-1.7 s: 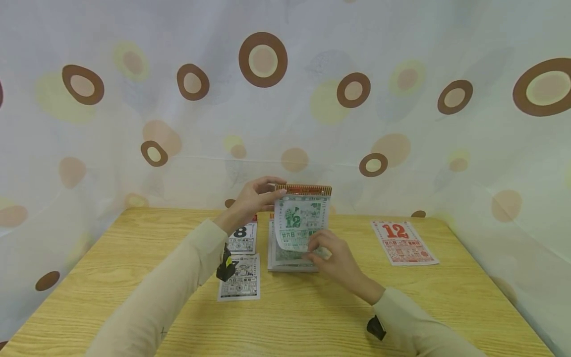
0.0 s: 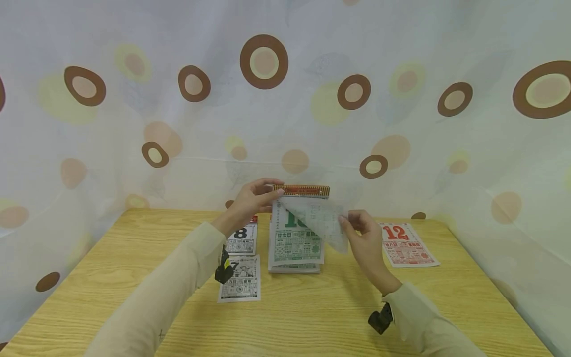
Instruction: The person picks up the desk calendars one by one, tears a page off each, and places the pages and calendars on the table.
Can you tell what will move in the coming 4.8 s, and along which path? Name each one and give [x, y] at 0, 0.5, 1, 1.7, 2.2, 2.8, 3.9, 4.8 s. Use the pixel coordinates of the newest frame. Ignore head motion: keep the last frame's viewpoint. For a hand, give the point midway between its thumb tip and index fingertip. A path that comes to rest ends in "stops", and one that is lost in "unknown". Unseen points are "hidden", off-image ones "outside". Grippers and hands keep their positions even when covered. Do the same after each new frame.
green number 12 calendar page: [318, 217] [318, 217] [319, 218] [324, 215] [333, 213] [341, 213] [344, 215] [352, 208]
left hand: [289, 188] [289, 188] [288, 188] [284, 187] [282, 188] [283, 190] [284, 192] [278, 189]
right hand: [345, 217] [346, 217] [347, 217] [354, 215] [365, 211] [372, 208] [376, 208] [388, 208]

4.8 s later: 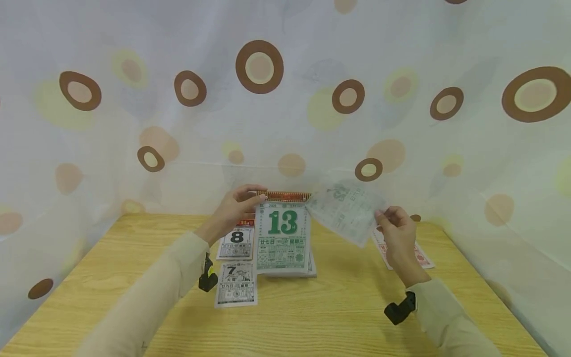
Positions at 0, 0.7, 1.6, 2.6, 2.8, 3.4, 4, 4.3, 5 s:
green tear-off calendar with red-gold binding: [284, 232] [277, 235] [286, 240] [297, 253] [302, 260] [320, 276] [328, 287] [330, 296] [335, 310]
green number 12 calendar page: [347, 210] [363, 205] [369, 212] [349, 232] [349, 235] [349, 237] [346, 241] stops
left hand: [273, 192] [267, 194] [273, 200] [282, 211] [286, 217] [298, 235] [305, 251] [306, 261] [310, 274]
right hand: [382, 210] [395, 208] [398, 208] [372, 234] [368, 240] [363, 246] [358, 253] stops

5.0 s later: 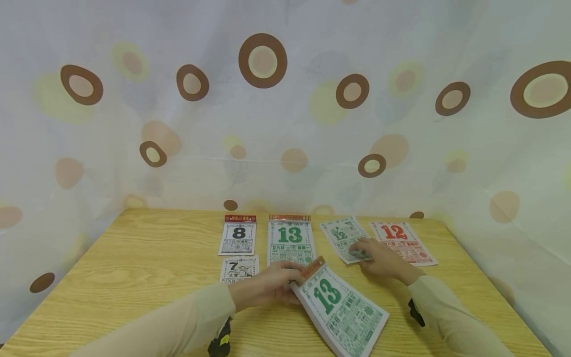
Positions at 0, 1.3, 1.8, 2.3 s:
left hand: [313, 270] [301, 292] [298, 297] [299, 296]

